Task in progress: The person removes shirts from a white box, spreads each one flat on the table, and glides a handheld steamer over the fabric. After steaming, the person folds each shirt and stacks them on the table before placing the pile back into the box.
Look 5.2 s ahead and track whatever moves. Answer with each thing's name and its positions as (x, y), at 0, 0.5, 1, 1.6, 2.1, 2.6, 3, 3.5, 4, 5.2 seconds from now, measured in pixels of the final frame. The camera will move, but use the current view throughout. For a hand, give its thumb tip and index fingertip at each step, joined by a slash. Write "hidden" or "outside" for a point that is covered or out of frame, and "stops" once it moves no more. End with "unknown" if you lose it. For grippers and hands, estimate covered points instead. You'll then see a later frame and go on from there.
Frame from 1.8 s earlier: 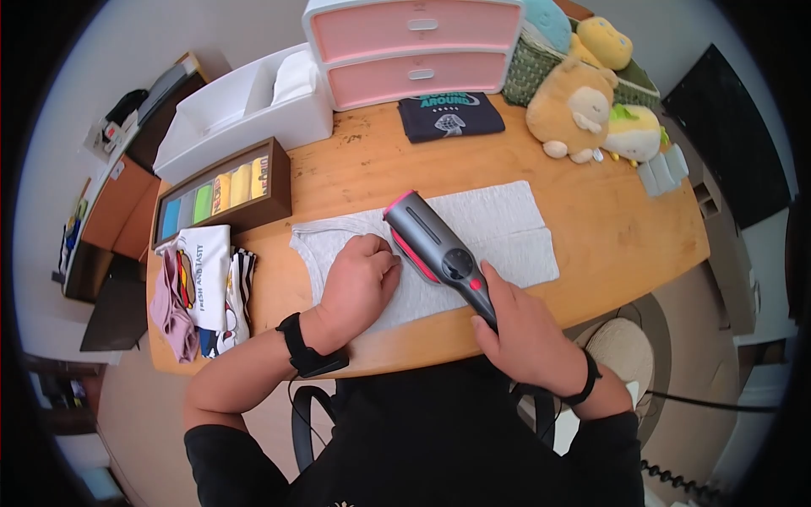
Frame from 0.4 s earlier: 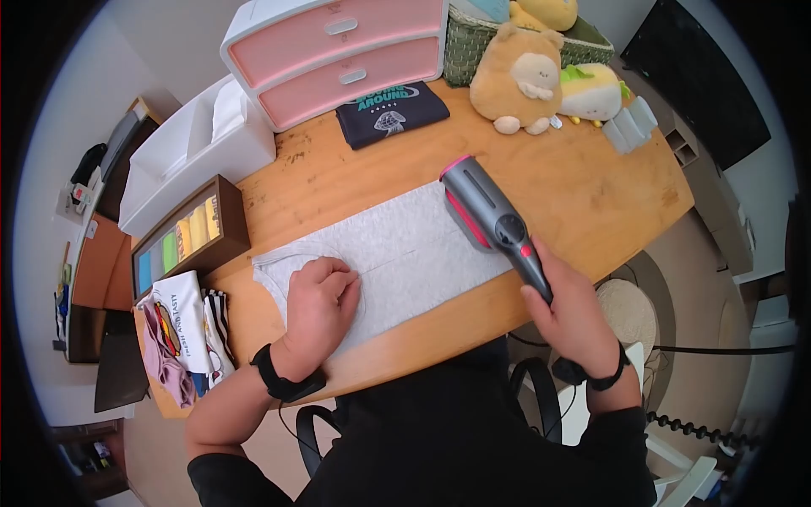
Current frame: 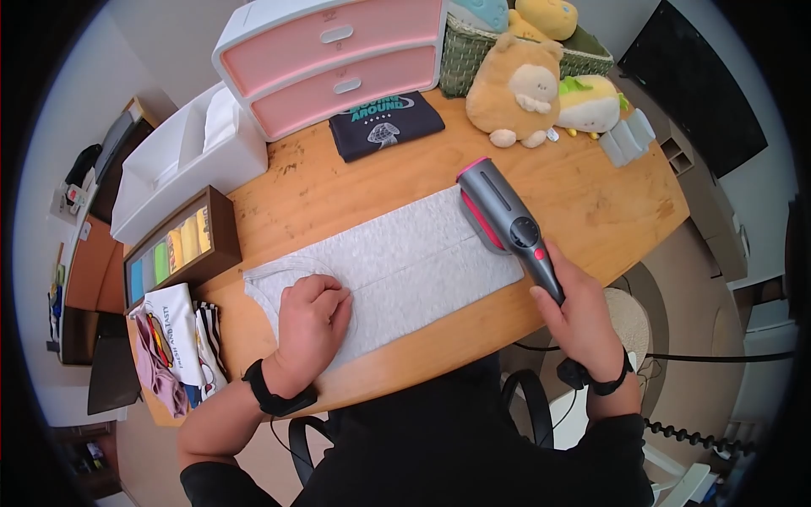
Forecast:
grey and pink handheld steamer: (507, 221) (527, 194) (573, 194) stops
light grey Buddy Lee shirt: (384, 275) (394, 268) (415, 281) (408, 278) (401, 284) (387, 285) (376, 300) (378, 298) (373, 300) (361, 307)
left hand: (344, 301)/(343, 296) (344, 304)/(345, 296) (453, 194)/(447, 180) (464, 191)/(464, 183) (467, 199)/(476, 190) (427, 199)/(435, 193) (413, 201)/(398, 187) (399, 209)/(390, 180) (401, 220)/(388, 194) (363, 234)/(354, 210)
right hand: (536, 294)/(546, 241) (554, 270)/(560, 226) (592, 239)/(588, 233) (479, 230)/(493, 202) (477, 230)/(489, 215) (448, 237)/(465, 226) (409, 272)/(422, 249) (443, 316)/(427, 290) (412, 290)/(435, 276) (425, 282)/(410, 271)

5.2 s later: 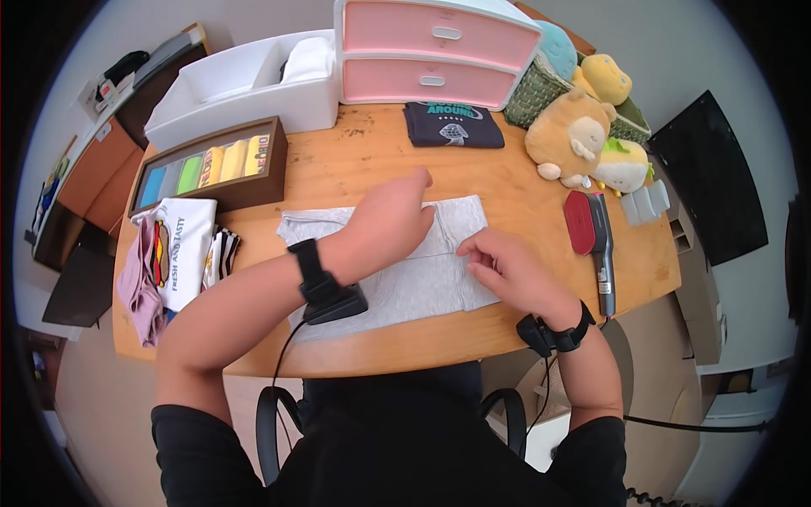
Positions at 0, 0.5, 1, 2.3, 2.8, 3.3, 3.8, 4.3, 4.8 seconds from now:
light grey Buddy Lee shirt: (403, 276) (380, 265) (360, 272) (437, 253) (432, 261) (442, 258) (441, 255) (440, 257) (441, 266)
left hand: (427, 209)/(423, 186) (310, 341)/(284, 313) (311, 333)/(282, 302) (421, 270)/(429, 242) (372, 264)/(363, 242) (389, 255)/(386, 232) (395, 223)/(400, 205) (389, 232)/(400, 226) (433, 252)/(449, 211)
right hand: (472, 267)/(460, 254) (428, 231)/(414, 222) (293, 218)/(279, 220) (463, 195)/(454, 181) (472, 217)/(466, 192) (492, 278)/(498, 269) (497, 259)/(501, 242) (495, 260)/(491, 252) (468, 262)/(462, 216)

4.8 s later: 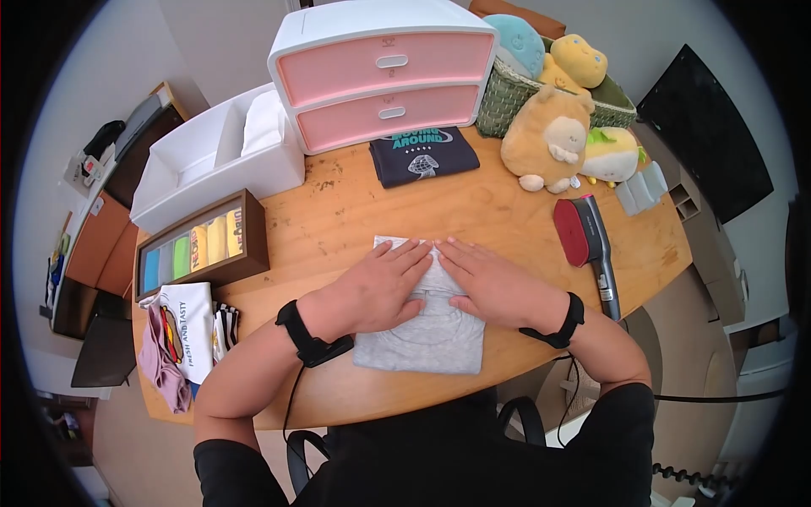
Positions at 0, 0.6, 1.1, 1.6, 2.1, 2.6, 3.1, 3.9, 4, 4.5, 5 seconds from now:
light grey Buddy Lee shirt: (427, 311) (425, 304) (426, 272) (428, 264) (429, 269) (431, 273) (432, 272) (430, 164) (431, 146) (423, 148) (423, 144)
left hand: (417, 300)/(427, 254) (367, 374)/(381, 341) (373, 277)/(377, 261) (366, 267)/(357, 261) (377, 279)/(374, 285) (377, 249)/(367, 258) (391, 255)/(379, 237) (393, 146)/(386, 148) (395, 126)/(388, 129) (385, 120)/(378, 132) (387, 166)/(381, 175)
right hand: (455, 301)/(442, 255) (475, 382)/(459, 353) (485, 287)/(476, 280) (492, 283)/(499, 273) (482, 285)/(485, 289) (484, 252)/(493, 261) (474, 251)/(477, 237) (468, 136)/(469, 132) (466, 118)/(467, 117) (454, 118)/(460, 133) (472, 156)/(475, 155)

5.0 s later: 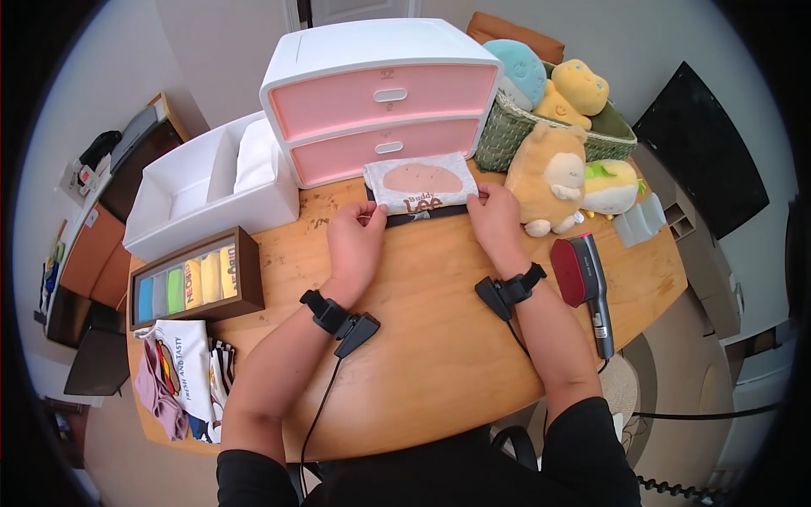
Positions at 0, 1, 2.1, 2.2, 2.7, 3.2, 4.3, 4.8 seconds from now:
pink shirt: (157, 393) (157, 393) (157, 393) (153, 376) (166, 368) (399, 345) (387, 348) (387, 345)
left hand: (383, 207)/(377, 214) (369, 169)/(367, 181) (198, 390)/(183, 383) (168, 392)/(148, 382) (172, 406)/(152, 395) (430, 375)/(415, 353) (265, 310)/(265, 331) (369, 393)/(360, 363)
right hand: (470, 194)/(473, 192) (463, 200)/(466, 192) (411, 312)/(400, 293) (411, 317)/(400, 297) (397, 340)/(380, 313) (442, 358)/(422, 337) (477, 314)/(478, 304) (470, 297)/(462, 275)

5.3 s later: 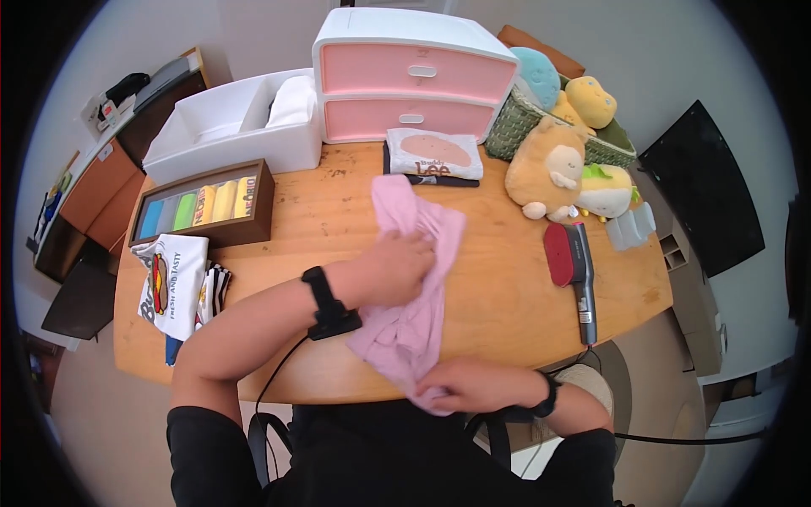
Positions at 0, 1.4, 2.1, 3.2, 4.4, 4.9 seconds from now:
pink shirt: (408, 298) (412, 312) (394, 268) (410, 292) (411, 277) (395, 277)
left hand: (414, 281)/(422, 270) (326, 287)/(327, 269) (354, 300)/(348, 281) (374, 370)/(385, 347) (361, 294)/(354, 269) (298, 325)/(292, 301)
right hand: (435, 406)/(417, 393) (496, 258)/(490, 251) (472, 328)/(467, 312) (516, 360)/(503, 343) (507, 311)/(519, 295) (502, 337)/(496, 316)

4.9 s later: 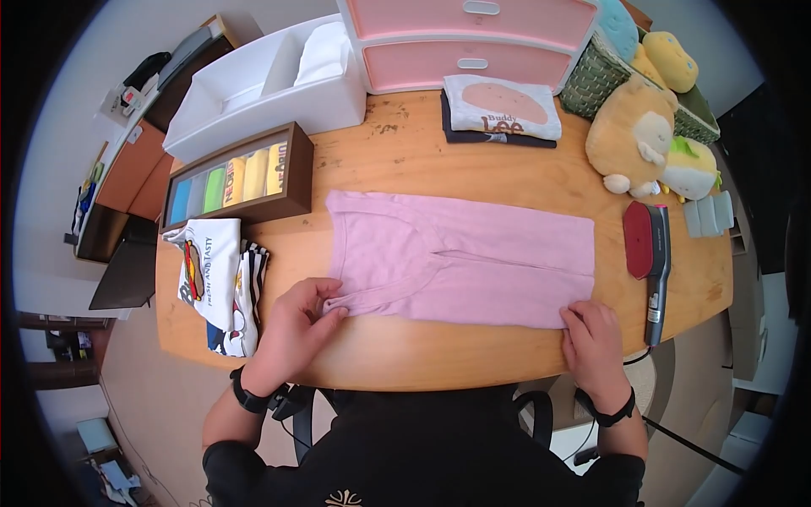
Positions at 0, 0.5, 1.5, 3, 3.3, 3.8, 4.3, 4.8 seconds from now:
pink shirt: (456, 261) (459, 277) (470, 276) (483, 277) (483, 277) (480, 275) (458, 280) (453, 278)
left hand: (344, 313)/(336, 285) (341, 316)/(335, 297) (431, 276)/(434, 270) (433, 274)/(432, 268) (433, 275)/(434, 270) (435, 281)/(435, 273) (345, 225)/(342, 219) (332, 234)/(335, 219)
right hand: (568, 333)/(565, 310) (584, 336)/(579, 318) (573, 286)/(575, 269) (591, 253)/(590, 243) (593, 255)/(589, 243) (595, 270)/(591, 263) (576, 270)/(570, 238) (571, 271)/(569, 234)

